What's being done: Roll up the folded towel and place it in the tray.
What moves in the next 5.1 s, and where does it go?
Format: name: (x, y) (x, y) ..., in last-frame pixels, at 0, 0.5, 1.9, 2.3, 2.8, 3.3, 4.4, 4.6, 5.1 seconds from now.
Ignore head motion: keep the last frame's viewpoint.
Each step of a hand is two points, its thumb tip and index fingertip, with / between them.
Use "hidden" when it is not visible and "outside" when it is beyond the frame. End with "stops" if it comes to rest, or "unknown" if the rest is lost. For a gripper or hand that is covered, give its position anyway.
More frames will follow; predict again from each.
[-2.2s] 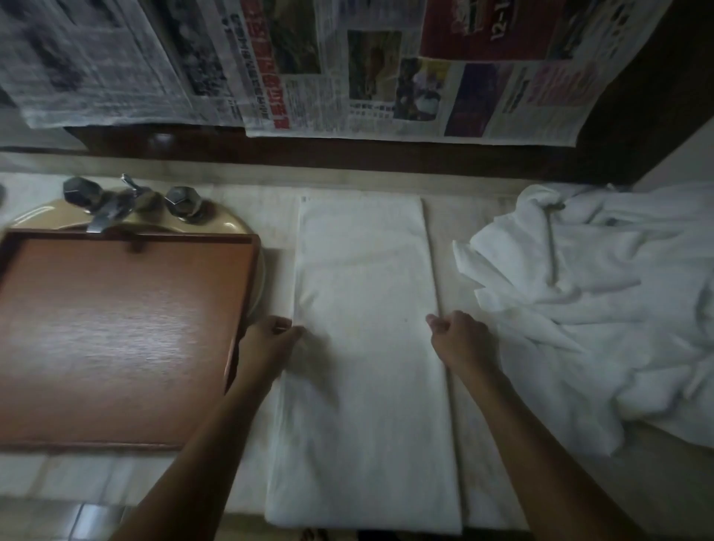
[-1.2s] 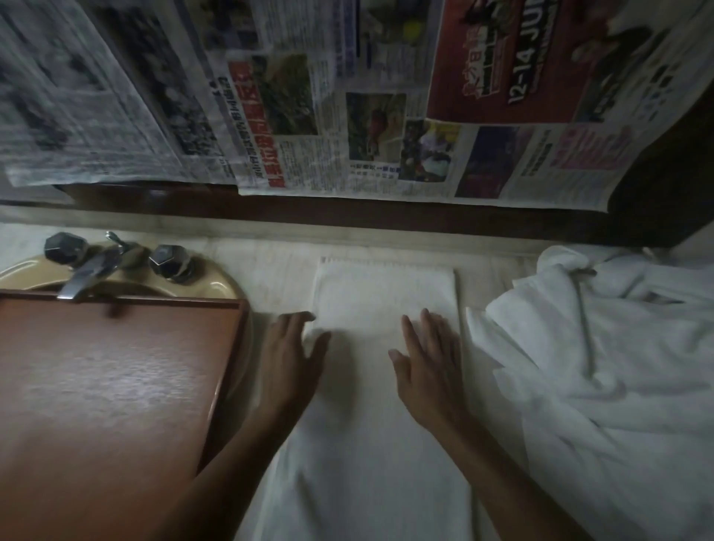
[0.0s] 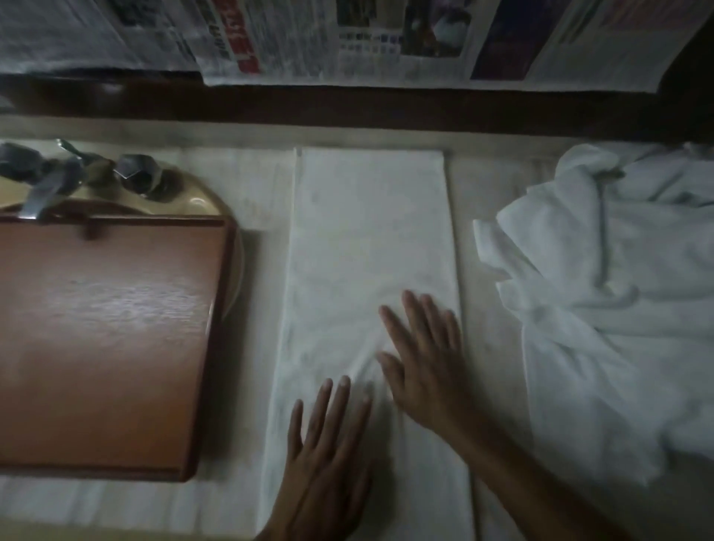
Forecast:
white towel: (369, 346) (377, 319) (369, 345) (368, 338) stops
left hand: (365, 465)/(361, 401) (384, 346)/(377, 299) (245, 509)/(255, 519) (248, 499)/(265, 485) (261, 480)/(267, 475) (252, 490)/(277, 497) (269, 488)/(275, 478) (269, 480)/(273, 475) (269, 514)/(293, 498)
right hand: (382, 352)/(390, 308) (396, 278)/(398, 238) (454, 526)/(432, 501) (455, 500)/(442, 500) (446, 493)/(445, 497) (444, 519)/(407, 492) (429, 491)/(418, 481) (431, 485)/(421, 483) (424, 515)/(402, 489)

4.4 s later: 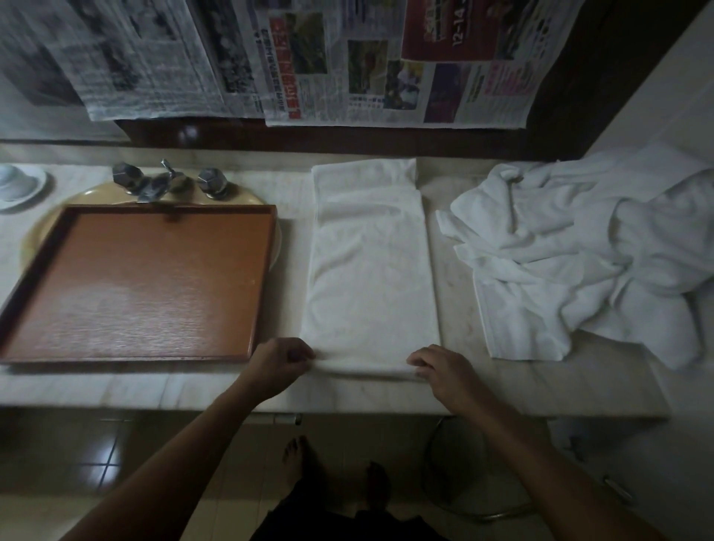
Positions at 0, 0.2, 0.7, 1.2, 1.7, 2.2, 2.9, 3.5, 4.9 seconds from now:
left hand: (307, 366)/(312, 360) (306, 364)/(310, 360) (307, 386)/(324, 375) (304, 371)/(320, 363) (312, 367)/(310, 359) (314, 358)/(308, 356) (338, 372)/(353, 363) (339, 351)/(333, 349) (311, 390)/(327, 377)
right hand: (418, 368)/(410, 364) (419, 366)/(412, 365) (415, 382)/(399, 365) (420, 382)/(400, 362) (421, 377)/(405, 368) (393, 399)/(375, 371) (384, 381)/(377, 366) (382, 353)/(383, 353) (428, 396)/(402, 372)

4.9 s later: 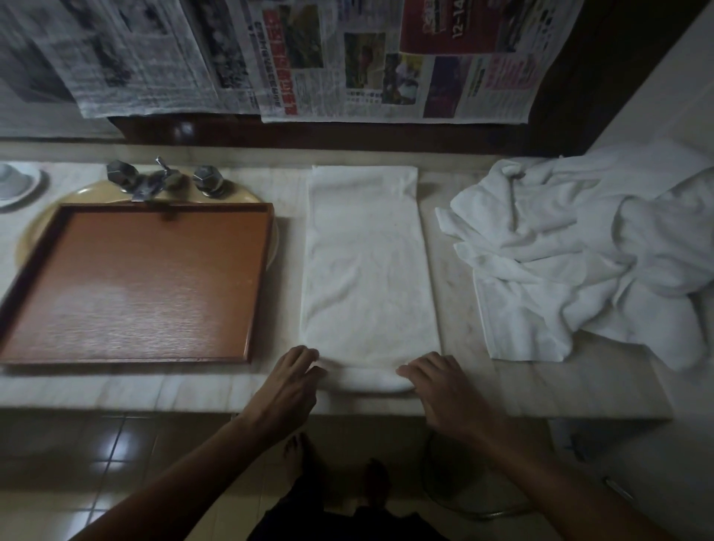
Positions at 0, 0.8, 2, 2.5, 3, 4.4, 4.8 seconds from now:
left hand: (308, 392)/(324, 379) (309, 362)/(305, 359) (297, 373)/(323, 340) (310, 364)/(313, 353) (313, 348)/(310, 342) (313, 388)/(324, 364) (315, 367)/(310, 355)
right hand: (427, 398)/(400, 373) (417, 359)/(414, 356) (425, 367)/(406, 337) (423, 373)/(413, 357) (424, 373)/(397, 347) (408, 386)/(401, 362) (414, 364)/(407, 356)

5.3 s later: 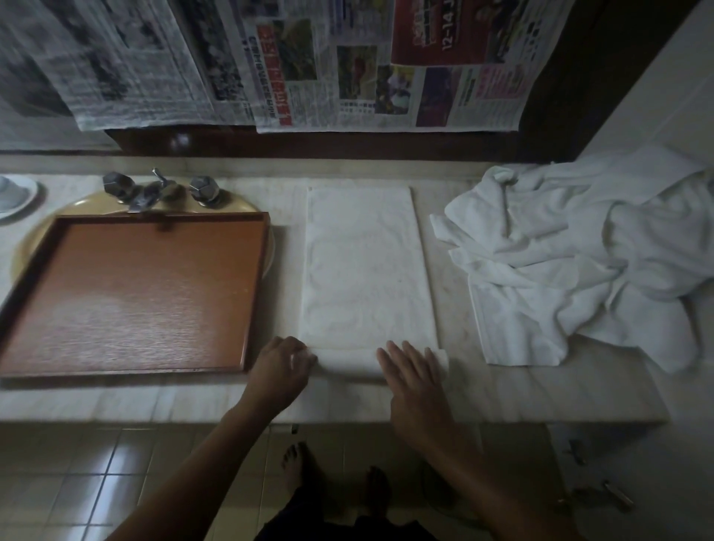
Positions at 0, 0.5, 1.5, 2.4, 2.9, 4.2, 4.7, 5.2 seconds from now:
white towel: (366, 293) (364, 288) (362, 311) (363, 302) (364, 301) (366, 323) (369, 321) (369, 313)
left hand: (309, 354)/(304, 352) (335, 368)/(344, 326) (329, 379)/(317, 361) (347, 368)/(347, 333) (318, 381)/(326, 338) (310, 366)/(309, 358) (324, 354)/(312, 328) (331, 373)/(340, 328)
right hand: (402, 397)/(383, 358) (402, 374)/(379, 331) (394, 380)/(387, 360) (385, 387)/(380, 343) (399, 372)/(376, 326) (407, 370)/(405, 363) (388, 399)/(380, 352) (392, 375)/(375, 328)

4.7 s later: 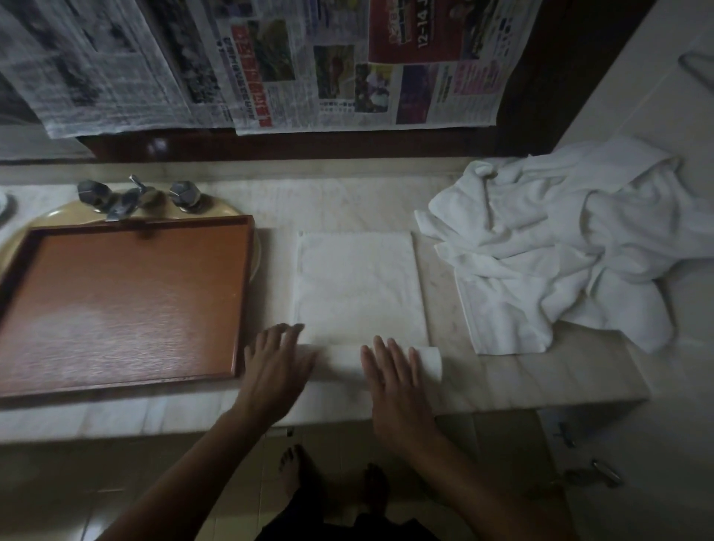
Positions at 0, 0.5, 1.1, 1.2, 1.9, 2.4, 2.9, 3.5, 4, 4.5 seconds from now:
white towel: (359, 319) (358, 311) (360, 344) (361, 345) (363, 335) (361, 328) (362, 361) (365, 352) (362, 342) (360, 371)
left hand: (315, 355)/(302, 329) (323, 373)/(331, 328) (334, 392)/(322, 366) (336, 388)/(324, 367) (336, 359)/(325, 354) (333, 379)/(343, 329) (352, 397)/(342, 369) (349, 370)/(341, 360) (341, 381)/(344, 335) (344, 405)/(326, 370)
right hand: (382, 395)/(371, 349) (384, 371)/(365, 325) (373, 410)/(372, 362) (372, 410)/(375, 366) (386, 405)/(370, 350) (387, 380)/(366, 327) (395, 410)/(368, 360) (388, 407)/(370, 349) (390, 374)/(371, 332) (373, 409)/(382, 365)

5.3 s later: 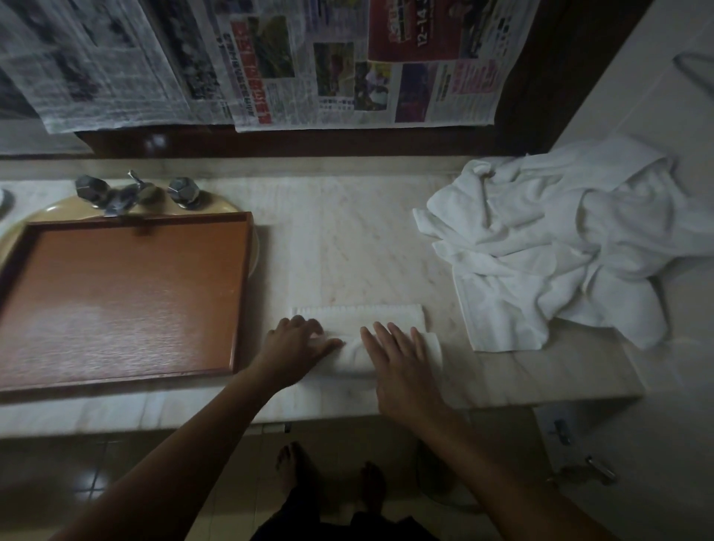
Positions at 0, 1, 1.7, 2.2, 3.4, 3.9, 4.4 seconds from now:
white towel: (361, 349) (364, 378) (365, 348) (349, 352) (225, 295) (193, 291) (213, 297)
left hand: (341, 342)/(320, 338) (347, 402)/(345, 362) (305, 347)/(286, 329) (329, 333)/(337, 334) (148, 321)/(160, 294) (177, 347)/(169, 333) (198, 333)/(202, 332)
right hand: (385, 388)/(369, 331) (388, 403)/(379, 358) (376, 372)/(355, 324) (361, 383)/(355, 332) (293, 270)/(286, 259) (181, 225)/(212, 220) (183, 243)/(220, 230)

